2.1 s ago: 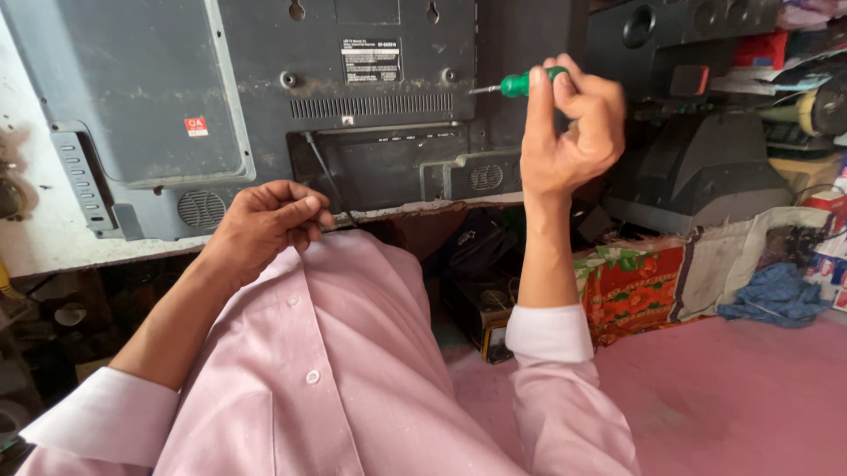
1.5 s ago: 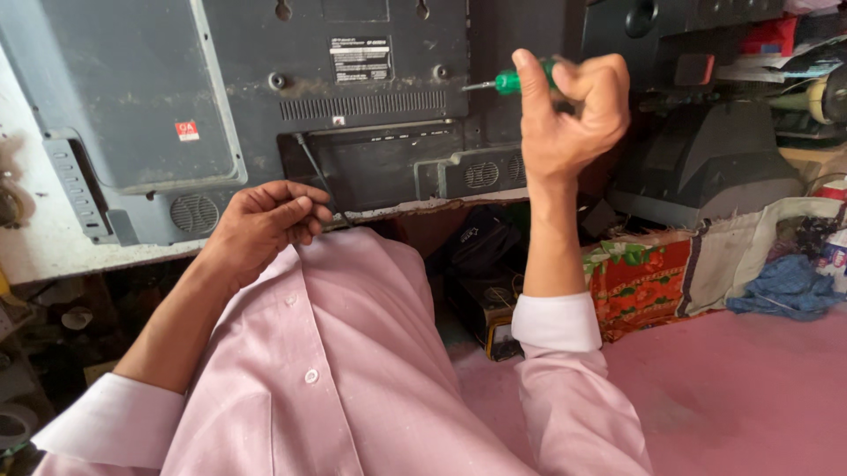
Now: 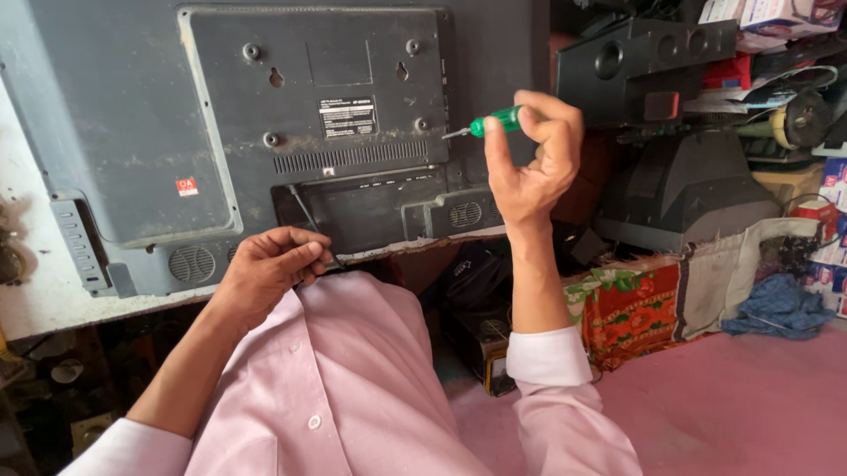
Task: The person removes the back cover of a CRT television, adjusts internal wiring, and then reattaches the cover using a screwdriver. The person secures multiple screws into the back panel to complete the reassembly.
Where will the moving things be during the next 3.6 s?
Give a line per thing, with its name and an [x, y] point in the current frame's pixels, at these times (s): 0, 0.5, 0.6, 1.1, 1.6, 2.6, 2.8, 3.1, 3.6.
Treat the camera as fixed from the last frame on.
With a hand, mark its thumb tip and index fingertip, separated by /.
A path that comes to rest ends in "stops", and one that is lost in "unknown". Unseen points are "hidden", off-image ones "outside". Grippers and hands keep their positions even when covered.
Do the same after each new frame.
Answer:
green-handled screwdriver: [498, 122] [502, 128] [483, 167] [476, 222] [476, 199] [499, 14] [488, 8] outside outside
left hand: [314, 246]/[323, 243] [338, 225]/[342, 218] [346, 215]/[348, 210] [372, 219]/[376, 217] [376, 207]/[379, 205] [341, 187]/[355, 174] [327, 199]/[341, 182] [322, 201]/[337, 182] [305, 195]/[318, 193]
right hand: [493, 118]/[521, 135] [483, 124]/[543, 104] [486, 160]/[551, 140] [483, 223]/[546, 207] [483, 199]/[538, 174] [492, 20]/outside [481, 13]/outside [464, 2]/outside outside

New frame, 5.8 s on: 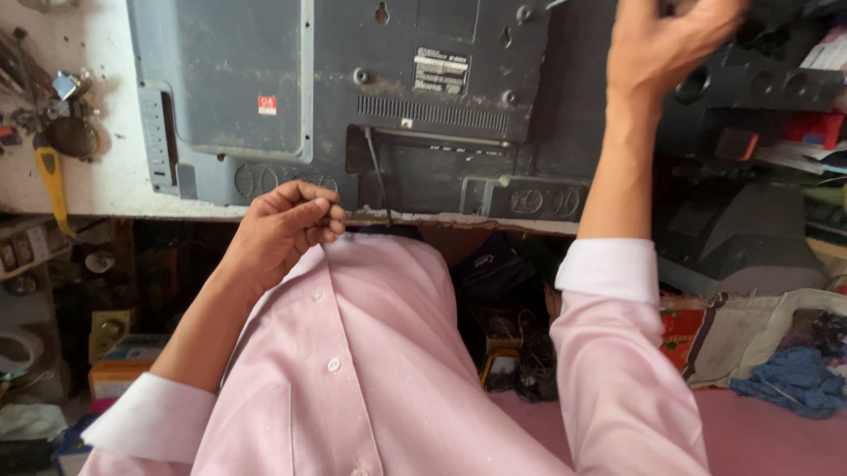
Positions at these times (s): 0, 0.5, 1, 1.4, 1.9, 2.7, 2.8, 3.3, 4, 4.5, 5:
green-handled screwdriver: hidden outside outside [557, 118] [526, 171] [542, 199] [570, 190] [567, 148] [566, 137] stops
left hand: [320, 199]/[329, 198] [313, 200]/[324, 199] [351, 166]/[357, 165] [386, 129]/[393, 130] [417, 152]/[421, 155] [428, 174]/[438, 175] [422, 175]/[432, 176] [349, 159]/[357, 158] [324, 167]/[332, 162] [302, 170]/[308, 166] [280, 171]/[288, 169]

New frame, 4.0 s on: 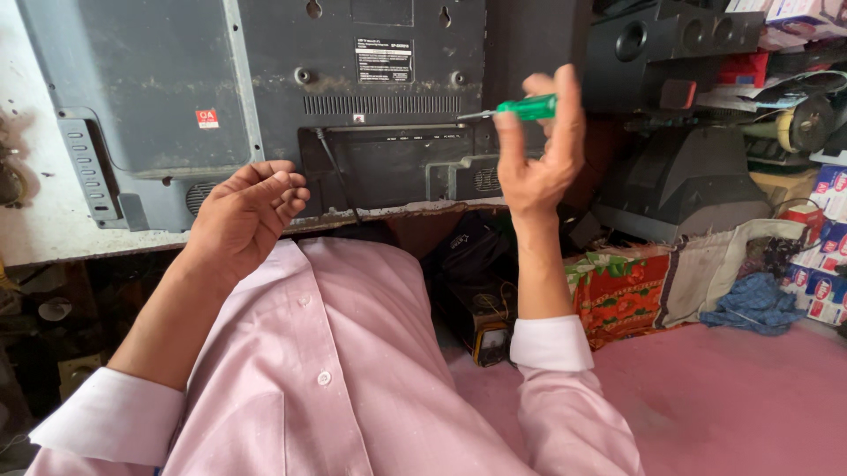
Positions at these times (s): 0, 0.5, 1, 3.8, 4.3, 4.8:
green-handled screwdriver: [513, 110] [505, 114] [508, 113] hidden [528, 96] [537, 109]
left hand: [278, 174]/[285, 167] [254, 180]/[261, 175] [232, 185]/[239, 181] outside outside outside
right hand: [516, 113]/[563, 80] [531, 111]/[549, 121] [528, 108]/[552, 126] unknown

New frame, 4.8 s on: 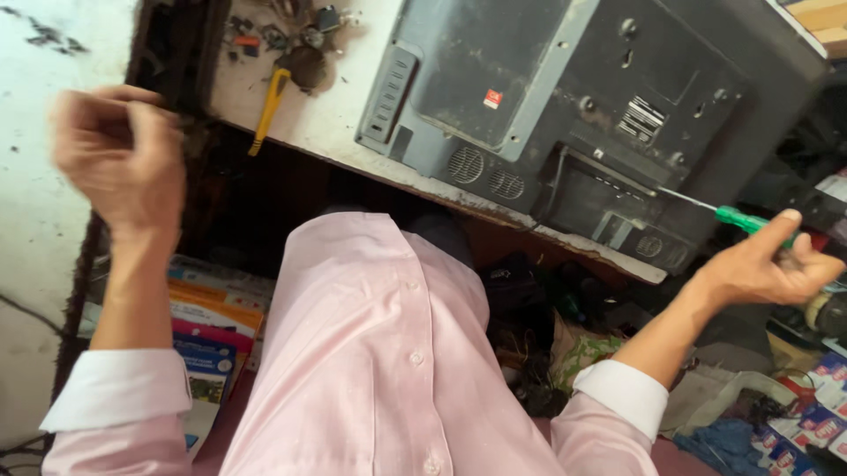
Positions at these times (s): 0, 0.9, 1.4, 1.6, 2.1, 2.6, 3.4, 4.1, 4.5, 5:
green-handled screwdriver: [735, 218] [532, 225] [512, 215] [500, 204] [452, 182] [399, 141] [362, 136] [338, 148] [337, 148] [345, 144]
left hand: [132, 105]/[136, 111] [439, 199]/[445, 203] [425, 185]/[432, 192] [413, 175]/[421, 181] [382, 164]/[391, 169] [335, 162]/[345, 158] [352, 157]/[339, 131] [351, 149]/[358, 128] [361, 140]/[349, 116] [351, 132]/[352, 121]
right hand: [800, 215]/[809, 241] [544, 219]/[613, 207] [516, 214]/[579, 204] [507, 207]/[562, 185] [455, 184]/[505, 154] [401, 149]/[421, 125] [363, 150]/[364, 103] [341, 166]/[332, 133] [348, 157]/[339, 126] [347, 158]/[332, 119]

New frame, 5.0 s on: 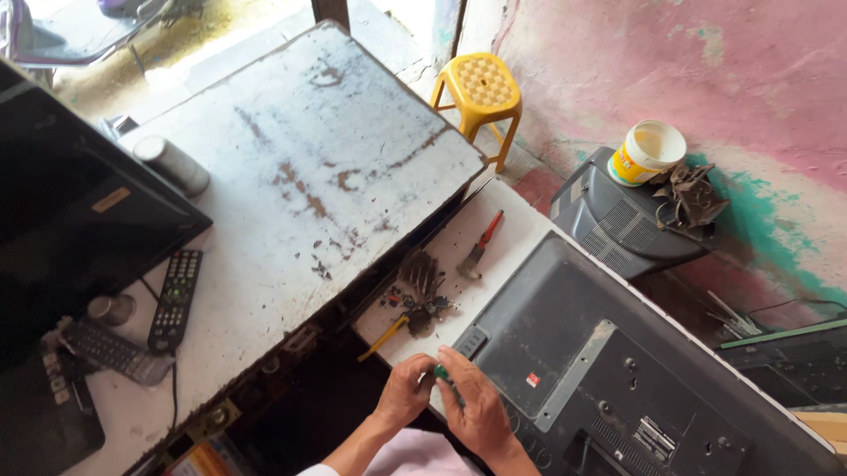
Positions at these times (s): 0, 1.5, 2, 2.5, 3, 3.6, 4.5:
green-handled screwdriver: [441, 373] [446, 383] [450, 373] [445, 373] [444, 379] [489, 368] [517, 351]
right hand: [438, 382]/[440, 356] [433, 390]/[452, 393] [448, 380]/[467, 385] [442, 379]/[462, 381] [444, 375]/[462, 385] [495, 373]/[527, 359] [524, 357]/[555, 338]

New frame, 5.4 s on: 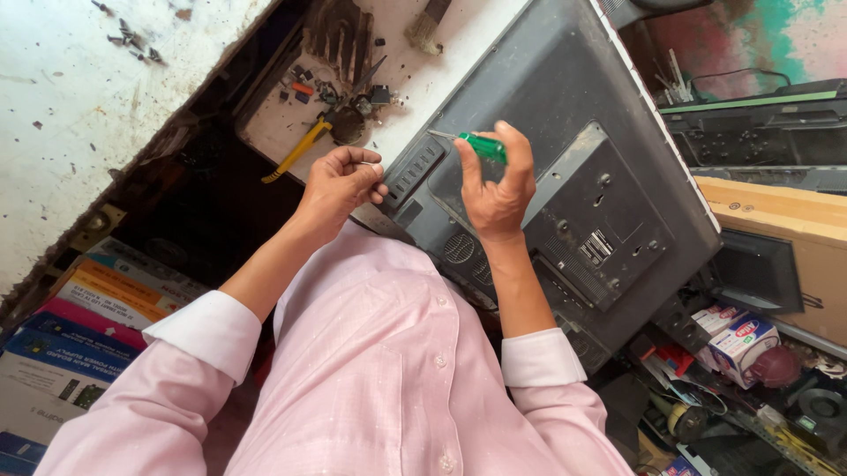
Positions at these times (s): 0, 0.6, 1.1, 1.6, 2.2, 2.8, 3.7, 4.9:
green-handled screwdriver: [474, 143] [468, 139] [459, 143] [464, 138] [464, 134] [469, 140] [508, 147] [534, 322]
left hand: [381, 165]/[381, 157] [377, 170]/[376, 161] [412, 175]/[404, 152] [432, 169]/[416, 153] [431, 167]/[417, 151] [377, 185]/[367, 163] [106, 29]/[101, 17] [446, 273]/[447, 271]
right hand: [461, 144]/[498, 125] [478, 150]/[502, 115] [464, 138]/[488, 146] [470, 146]/[495, 157] [467, 141]/[495, 153] [475, 148]/[499, 157] [513, 148]/[570, 147] [556, 338]/[588, 332]

